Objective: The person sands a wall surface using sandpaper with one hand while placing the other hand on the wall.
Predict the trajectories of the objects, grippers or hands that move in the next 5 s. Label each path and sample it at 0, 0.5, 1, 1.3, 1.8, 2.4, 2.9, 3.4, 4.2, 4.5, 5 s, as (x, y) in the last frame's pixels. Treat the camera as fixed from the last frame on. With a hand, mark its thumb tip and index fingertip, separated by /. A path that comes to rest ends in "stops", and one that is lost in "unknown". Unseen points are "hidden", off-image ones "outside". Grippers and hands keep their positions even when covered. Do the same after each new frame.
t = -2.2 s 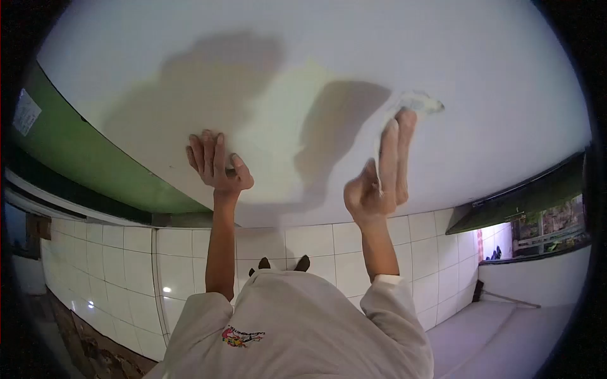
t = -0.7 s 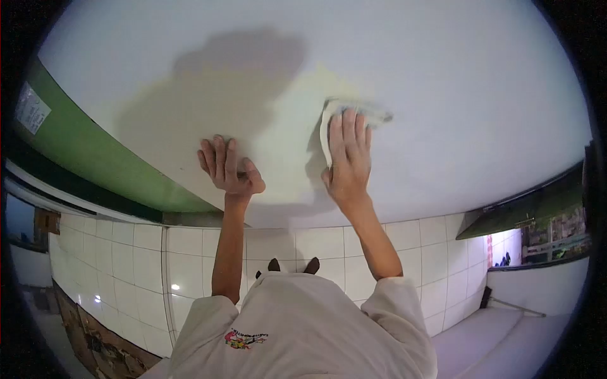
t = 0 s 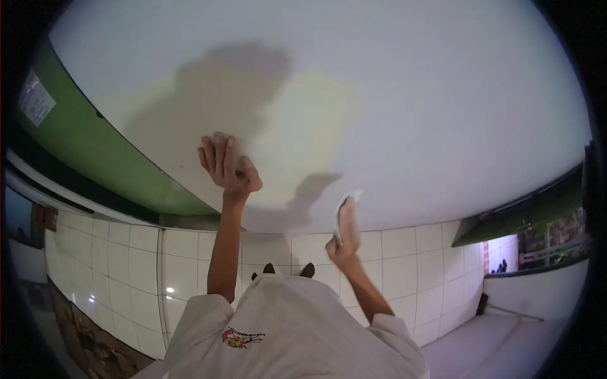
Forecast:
cream sandpaper sheet with blue lettering: (346, 205) (347, 123) (310, 228) (401, 176) (338, 143) (334, 220) (359, 102) (307, 199) (380, 110) (258, 106) (374, 120)
right hand: (338, 233)/(342, 206) (340, 151)/(335, 119) (321, 241)/(312, 222) (368, 212)/(388, 176) (332, 165)/(331, 138) (335, 244)/(336, 227) (351, 150)/(350, 102) (310, 215)/(303, 193) (354, 149)/(375, 103) (266, 148)/(252, 117) (364, 163)/(364, 117)

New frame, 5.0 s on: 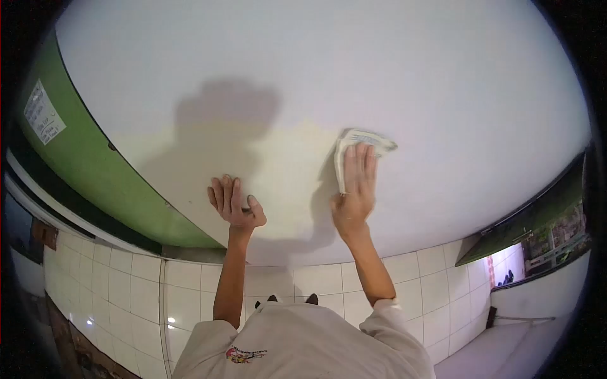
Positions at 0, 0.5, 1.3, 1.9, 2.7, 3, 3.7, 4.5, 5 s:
cream sandpaper sheet with blue lettering: (359, 151) (328, 136) (323, 129) (332, 153) (310, 125) (324, 152) (317, 125) (344, 125) (376, 126)
right hand: (354, 190)/(350, 149) (316, 164)/(310, 134) (319, 164)/(313, 127) (326, 187)/(333, 147) (308, 167)/(312, 123) (318, 183)/(325, 145) (311, 163)/(320, 121) (362, 133)/(354, 100) (364, 155)/(359, 122)

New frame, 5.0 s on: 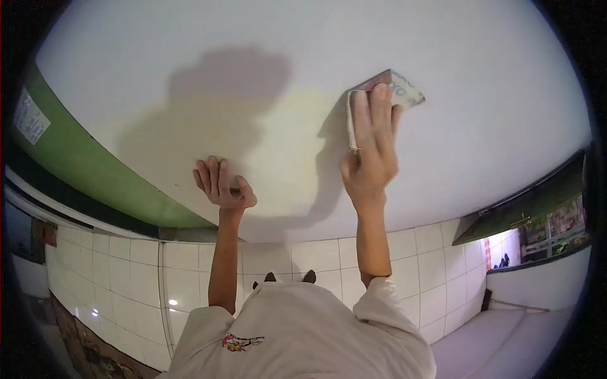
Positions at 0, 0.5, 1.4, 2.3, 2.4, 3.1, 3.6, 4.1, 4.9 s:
cream sandpaper sheet with blue lettering: (381, 99) (306, 206) (384, 109) (357, 200) (396, 182) (366, 106) (338, 152) (333, 200) (332, 174)
left hand: (239, 180)/(221, 159) (245, 200)/(233, 178) (249, 171)/(236, 148) (244, 170)/(231, 146) (244, 170)/(231, 146) (245, 170)/(234, 146) (244, 171)/(234, 146) (244, 170)/(232, 147) (248, 173)/(234, 148)
right hand: (366, 131)/(361, 94) (312, 225)/(300, 209) (359, 139)/(372, 94) (352, 226)/(355, 202) (381, 207)/(393, 190) (347, 128)/(351, 96) (331, 159)/(323, 143) (336, 222)/(329, 201) (324, 179)/(318, 166)

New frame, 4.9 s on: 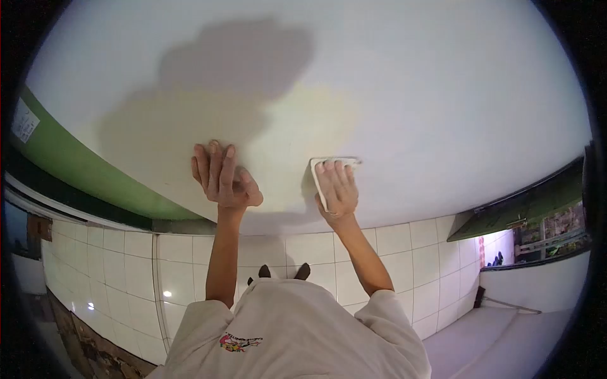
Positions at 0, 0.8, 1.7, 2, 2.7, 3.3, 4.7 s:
cream sandpaper sheet with blue lettering: (332, 173) (385, 183) (308, 238) (394, 180) (323, 193) (391, 176) (333, 191)
right hand: (324, 179)/(317, 165) (382, 204)/(382, 185) (315, 248)/(304, 235) (382, 205)/(387, 183) (320, 209)/(314, 189) (377, 219)/(382, 182) (320, 220)/(317, 193)

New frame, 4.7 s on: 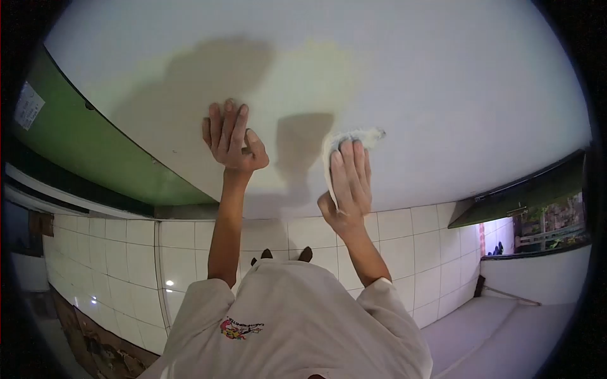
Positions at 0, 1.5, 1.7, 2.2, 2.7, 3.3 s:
cream sandpaper sheet with blue lettering: (347, 151) (309, 146) (306, 165) (315, 216) (316, 158) (297, 196)
left hand: (249, 131)/(242, 105) (249, 135)/(247, 109) (263, 164)/(273, 144) (258, 180)/(271, 166) stops
right hand: (333, 183)/(331, 149) (302, 165)/(299, 140) (302, 181)/(299, 158) (317, 233)/(314, 213) (307, 182)/(306, 152) (300, 212)/(291, 193)

